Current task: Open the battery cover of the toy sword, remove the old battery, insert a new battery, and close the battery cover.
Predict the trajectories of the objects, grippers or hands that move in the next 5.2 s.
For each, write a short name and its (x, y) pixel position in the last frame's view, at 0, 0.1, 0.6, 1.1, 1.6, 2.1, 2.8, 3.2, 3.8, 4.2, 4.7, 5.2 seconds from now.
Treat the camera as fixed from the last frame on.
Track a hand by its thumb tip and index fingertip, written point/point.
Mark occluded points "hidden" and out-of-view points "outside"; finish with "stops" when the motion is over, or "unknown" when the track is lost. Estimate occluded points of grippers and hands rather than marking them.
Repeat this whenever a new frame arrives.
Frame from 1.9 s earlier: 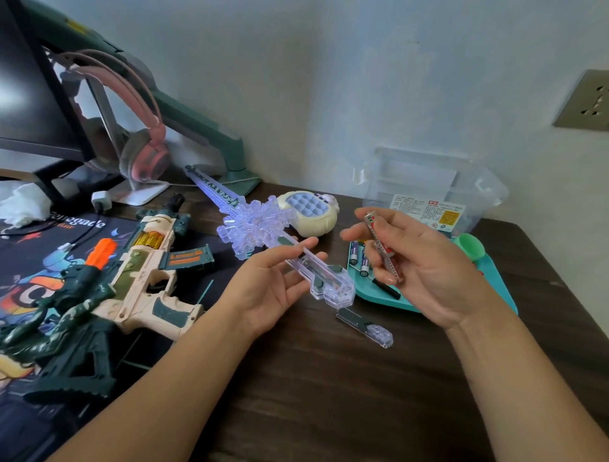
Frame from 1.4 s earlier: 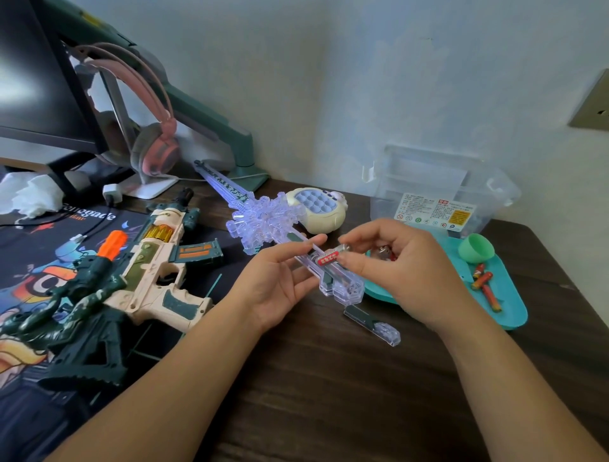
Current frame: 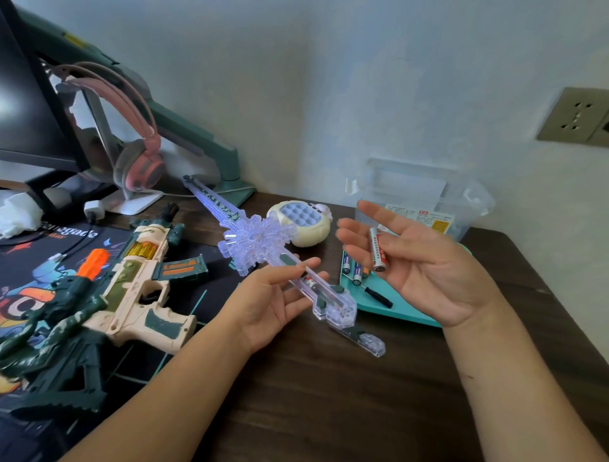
clear and dark green sword battery cover: (361, 339) (361, 339) (361, 339) (361, 339) (361, 339) (361, 339) (352, 338) (354, 309) (354, 317) (351, 318) (330, 315) (336, 316)
red and silver battery: (377, 249) (380, 244) (364, 238) (325, 279) (319, 288) (318, 289) (321, 296) (320, 297) (317, 295) (317, 294) hidden hidden
left hand: (308, 272)/(314, 261) (309, 271)/(315, 260) (308, 269)/(319, 261) (307, 270)/(319, 263) (302, 265)/(316, 260) (301, 268)/(312, 266) (308, 277)/(315, 272) (307, 279)/(315, 273) (308, 281)/(315, 276) (308, 279)/(316, 276) (298, 268)/(315, 275) (302, 272)/(319, 279)
right hand: (375, 244)/(351, 209) (379, 237)/(349, 203) (367, 232)/(348, 219) (323, 281)/(317, 265) (325, 301)/(317, 262) (324, 304)/(317, 271) (352, 329)/(359, 319) (341, 307)/(334, 283) (337, 316)/(330, 287) (332, 320)/(326, 297) (315, 324)/(305, 281) (343, 347)/(317, 301)

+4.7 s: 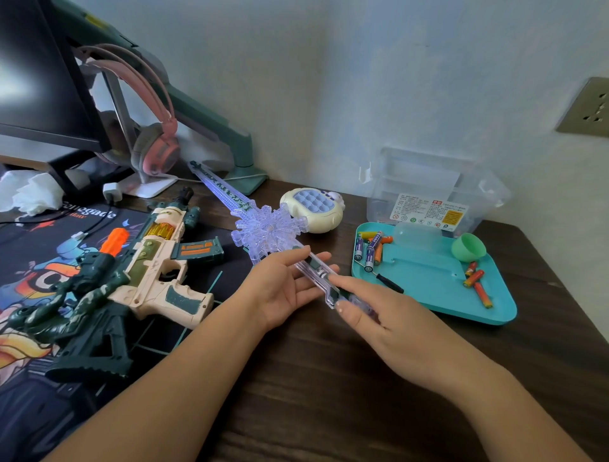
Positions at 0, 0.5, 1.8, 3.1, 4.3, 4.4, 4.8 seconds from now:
translucent purple snowflake toy sword: (269, 231) (271, 233) (280, 228) (285, 230) (240, 244) (240, 240) (238, 232)
clear and dark green sword battery cover: (346, 294) (349, 299) hidden hidden (294, 313) (297, 309) (297, 303)
left hand: (311, 252)/(327, 260) (315, 257)/(331, 264) (292, 233)/(321, 245) (295, 244)/(330, 253) (278, 260)/(262, 288) (278, 257)/(258, 281) (284, 252)/(271, 240)
right hand: (331, 304)/(320, 263) (356, 327)/(332, 282) (353, 286)/(345, 259) (357, 296)/(352, 266) (275, 335)/(280, 278) (280, 323)/(283, 272) (277, 311)/(278, 269)

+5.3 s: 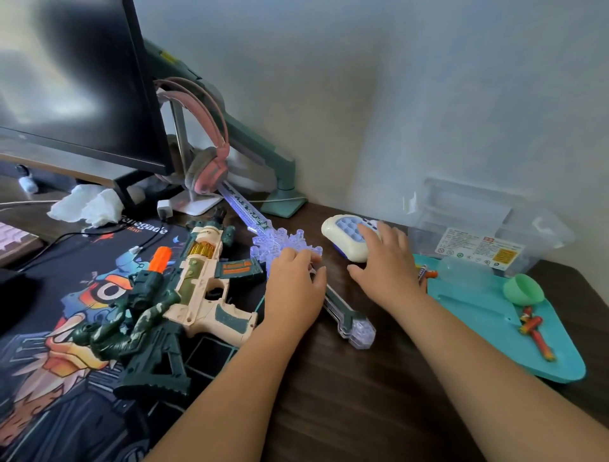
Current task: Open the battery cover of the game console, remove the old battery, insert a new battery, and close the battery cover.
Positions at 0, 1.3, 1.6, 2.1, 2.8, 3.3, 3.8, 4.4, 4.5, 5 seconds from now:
cream and blue pop-it game console: (350, 236) (427, 290) (434, 309) (429, 316) (428, 318) (398, 304) (407, 306) (411, 309) (413, 309) (402, 302)
dark blue console battery cover: hidden (453, 313) (467, 335) (460, 343) (459, 349) (460, 387) (464, 422) stops
light blue battery: hidden hidden hidden hidden hidden (449, 317) (471, 334) (484, 346) (485, 352) outside
black and copper battery: hidden hidden hidden hidden hidden (422, 316) (435, 329) (437, 336) (435, 333) (428, 321)
black and copper battery: hidden hidden hidden hidden hidden (414, 293) (430, 307) (435, 312) (437, 312) (422, 300)
left hand: (322, 264)/(319, 258) (451, 331)/(419, 265) (447, 328)/(442, 278) (454, 330)/(446, 284) (445, 320)/(437, 286) (386, 272)/(395, 275) (412, 282)/(404, 273) (416, 290)/(407, 274) (419, 289)/(408, 275) (388, 279)/(391, 277)
right hand: (350, 261)/(363, 223) (447, 308)/(480, 265) (455, 323)/(483, 282) (449, 327)/(469, 291) (464, 347)/(458, 300) (441, 357)/(446, 320) (445, 333)/(452, 306) (459, 323)/(465, 322) (452, 325)/(460, 328) (452, 337)/(451, 334)

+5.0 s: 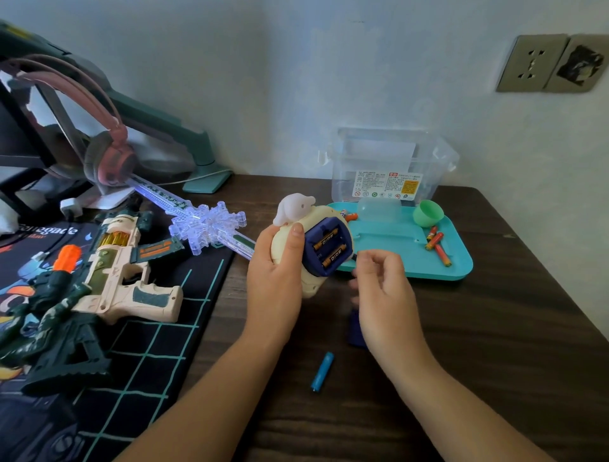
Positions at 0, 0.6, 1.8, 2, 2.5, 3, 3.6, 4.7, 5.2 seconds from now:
cream and blue pop-it game console: (313, 245) (296, 241) (284, 236) (288, 243) (288, 240) (281, 241) (285, 235) stops
black and copper battery: (334, 255) (319, 247) (305, 246) (312, 255) (313, 252) (307, 249) (347, 242) (334, 231) (319, 239)
black and copper battery: (326, 238) (308, 232) (297, 226) (301, 236) (302, 236) (297, 227) (287, 218) (300, 224) (301, 225)
left hand: (290, 225)/(298, 224) (276, 219)/(283, 218) (268, 209)/(279, 213) (276, 213)/(286, 215) (274, 215)/(284, 217) (265, 213)/(276, 218) (254, 210)/(274, 214) (265, 211)/(277, 210) (270, 214)/(277, 213)
right hand: (348, 262)/(349, 260) (303, 361)/(291, 329) (302, 253)/(293, 240) (303, 260)/(303, 249) (299, 256)/(308, 247) (295, 251)/(295, 244) (332, 220)/(313, 210) (291, 232)/(308, 221) (293, 231)/(301, 218)

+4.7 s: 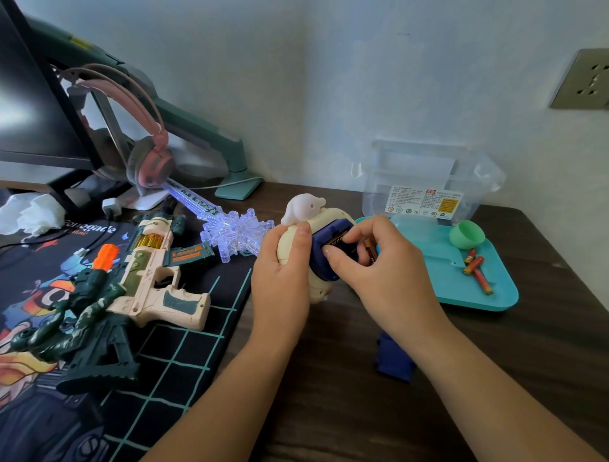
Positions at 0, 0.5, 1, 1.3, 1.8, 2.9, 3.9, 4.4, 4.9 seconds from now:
cream and blue pop-it game console: (316, 250) (316, 251) (309, 254) (314, 249) (313, 250) (308, 249) (389, 230) (383, 236) (385, 245)
black and copper battery: (370, 250) (353, 257) (378, 254) (389, 253) (405, 251) (419, 269) stops
black and copper battery: (335, 240) (337, 243) (329, 251) (337, 246) (400, 242) hidden hidden hidden hidden
left hand: (300, 224)/(311, 224) (305, 228)/(311, 227) (292, 221)/(303, 227) (309, 228)/(304, 222) (287, 225)/(300, 227) (281, 221)/(297, 224) (358, 209)/(375, 211) (353, 214)/(370, 215) (357, 221)/(373, 226)
right hand: (327, 248)/(345, 238) (328, 248)/(338, 236) (329, 247)/(332, 239) (331, 245)/(335, 255) (399, 233)/(393, 233) (424, 222)/(411, 226) (472, 270)/(452, 253) (469, 260)/(454, 257) (465, 284)/(460, 259)

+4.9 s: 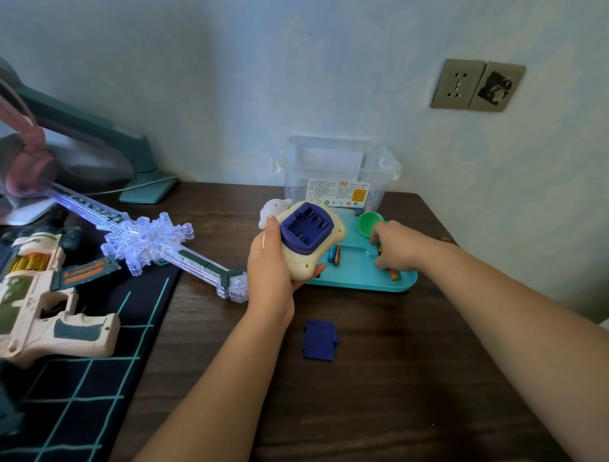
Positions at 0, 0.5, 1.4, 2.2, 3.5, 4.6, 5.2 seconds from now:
cream and blue pop-it game console: (304, 237) (308, 243) (307, 245) (303, 238) (236, 243) (228, 247) (225, 242)
red and orange battery: (394, 274) (384, 262) (369, 243) (366, 230) (229, 234) (224, 243) (223, 232)
red and orange battery: hidden hidden hidden (368, 245) (276, 222) hidden (283, 219)
red and orange battery: hidden hidden hidden (379, 256) hidden hidden (278, 251)
left hand: (275, 217)/(291, 220) (279, 222)/(295, 226) (278, 225)/(292, 227) (273, 217)/(292, 219) (203, 228)/(216, 219) (197, 234)/(210, 228) (185, 233)/(205, 225)
right hand: (377, 264)/(372, 242) (380, 271)/(378, 262) (368, 242)/(364, 232) (365, 226)/(345, 226) (251, 217)/(249, 213) (239, 240)/(241, 229) (289, 203)/(277, 213)

